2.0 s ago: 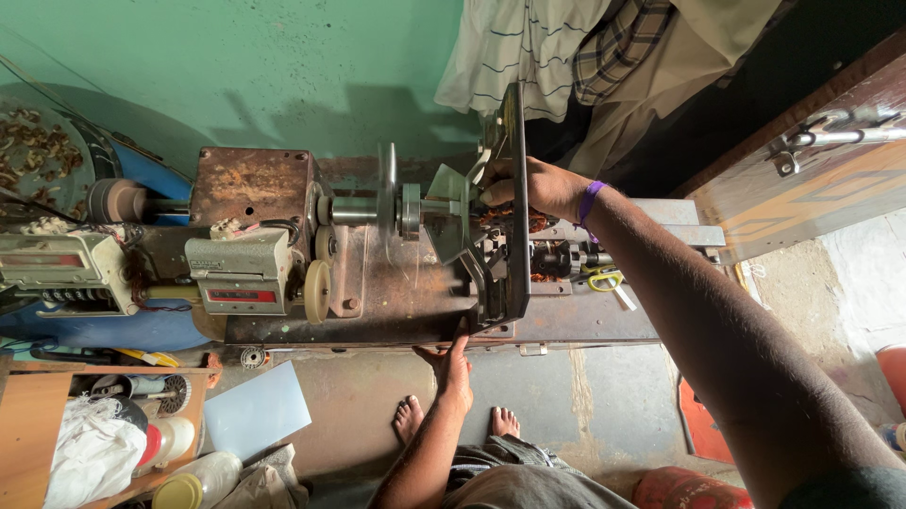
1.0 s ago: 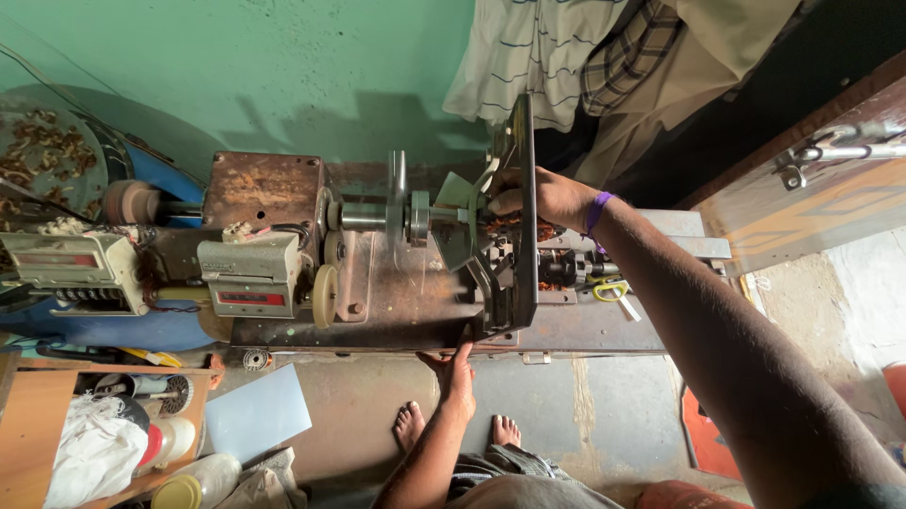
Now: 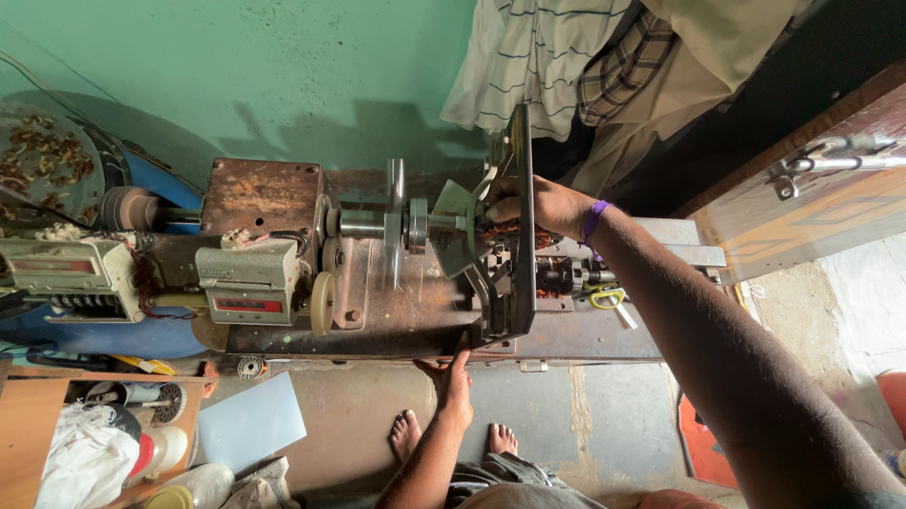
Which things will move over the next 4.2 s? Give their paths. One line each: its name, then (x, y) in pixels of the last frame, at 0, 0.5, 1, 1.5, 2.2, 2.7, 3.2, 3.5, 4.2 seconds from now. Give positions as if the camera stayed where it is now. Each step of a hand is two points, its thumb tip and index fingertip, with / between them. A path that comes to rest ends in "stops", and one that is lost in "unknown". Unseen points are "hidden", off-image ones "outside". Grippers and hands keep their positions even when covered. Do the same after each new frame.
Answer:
motor stator with copper windings: (514, 233) (513, 233) (512, 233) (513, 233) (516, 235) (515, 237) (505, 240) (501, 236) (495, 235)
left hand: (469, 352)/(416, 360) (467, 353)/(415, 361) (468, 352)/(416, 361) (468, 353)/(415, 361) (425, 377)/(402, 371) (278, 458)/(257, 449) (149, 400)/(102, 404) (19, 365)/outside outside
right hand: (494, 216)/(490, 217) (492, 216)/(486, 215) (493, 216)/(484, 212) (493, 216)/(484, 213) (494, 218)/(485, 212) (494, 220)/(483, 211) (483, 221)/(473, 212) (480, 218)/(469, 201) (475, 215)/(467, 209)

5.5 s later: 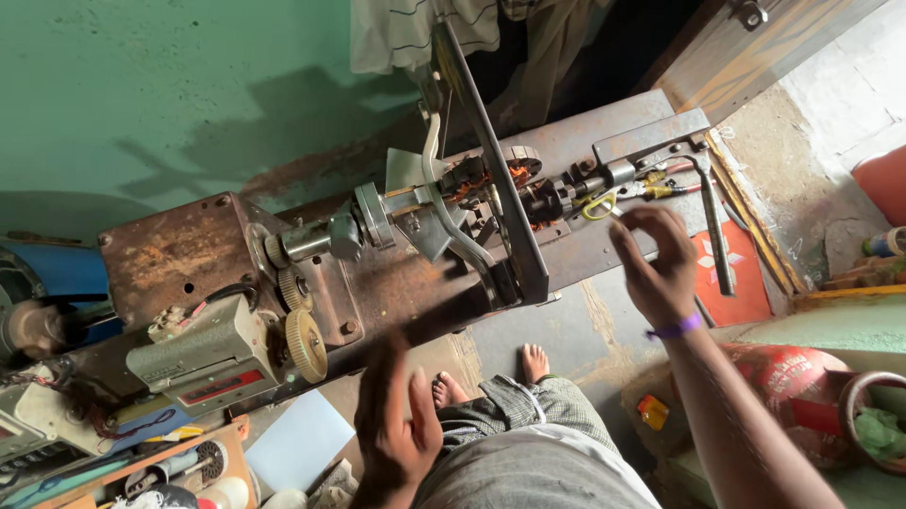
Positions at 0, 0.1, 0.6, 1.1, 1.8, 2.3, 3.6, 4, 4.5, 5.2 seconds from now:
bent metal lever handle: (716, 235) (716, 235) (716, 235) (718, 194) (732, 188) (745, 183) (742, 185) (734, 190) (703, 193) (703, 193)
metal winding flyer arm with pulleys: (344, 233) (344, 233) (344, 233) (358, 225) (371, 230) stops
left hand: (418, 377)/(399, 340) (424, 331)/(369, 298) (395, 102)/(396, 102) (413, 92)/(391, 102) (475, 269)/(482, 266) (486, 241)/(474, 217) (487, 233)/(487, 222) (476, 232)/(476, 221) (483, 239)/(475, 218) (488, 240)/(478, 218)
right hand: (617, 228)/(625, 226) (636, 237)/(642, 237) (700, 201)/(705, 198) (681, 234)/(732, 217) (748, 198)/(759, 215) (754, 184)/(758, 202) (753, 191)/(758, 213) (748, 203)/(754, 235) (620, 222)/(627, 173) (513, 234)/(481, 202)

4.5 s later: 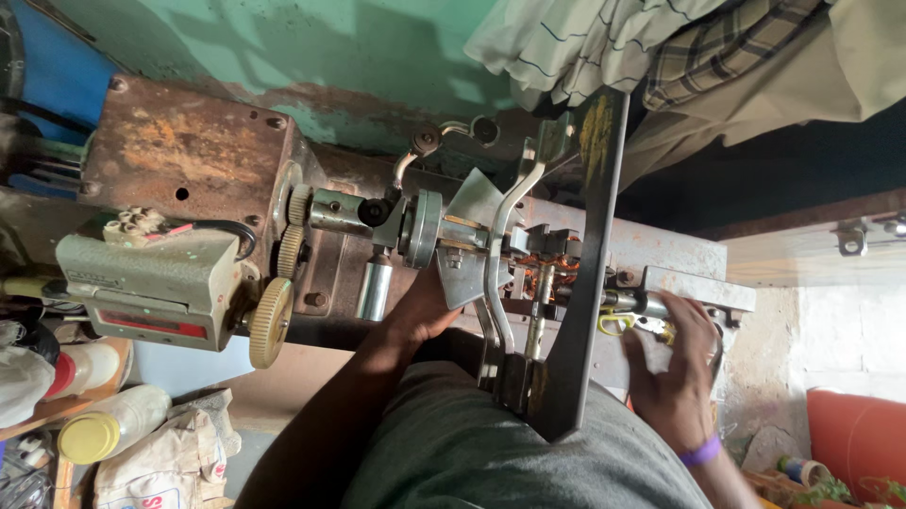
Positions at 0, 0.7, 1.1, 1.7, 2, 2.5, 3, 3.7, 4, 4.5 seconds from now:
motor stator with copper windings: (552, 245) (531, 242) (534, 242) (530, 242) (539, 235) (530, 244) (529, 240) (530, 242) (530, 240) (533, 249)
small white insulation strip: hidden hidden hidden hidden (512, 194) (449, 263) hidden hidden hidden hidden
left hand: (484, 275)/(489, 248) (488, 279)/(491, 248) (475, 295)/(474, 282) (502, 272)/(484, 275) (524, 233)/(502, 242) (440, 288)/(443, 294) (468, 257)/(460, 299) (479, 239)/(461, 268) (484, 247)/(461, 276) (460, 255)/(462, 243)
right hand: (622, 343)/(660, 303) (521, 303)/(512, 253) (527, 282)/(532, 223) (519, 274)/(517, 214) (519, 244)/(518, 209) (511, 288)/(511, 210) (513, 310)/(505, 266) (518, 312)/(511, 262) (517, 312)/(511, 261) (528, 307)/(550, 246)

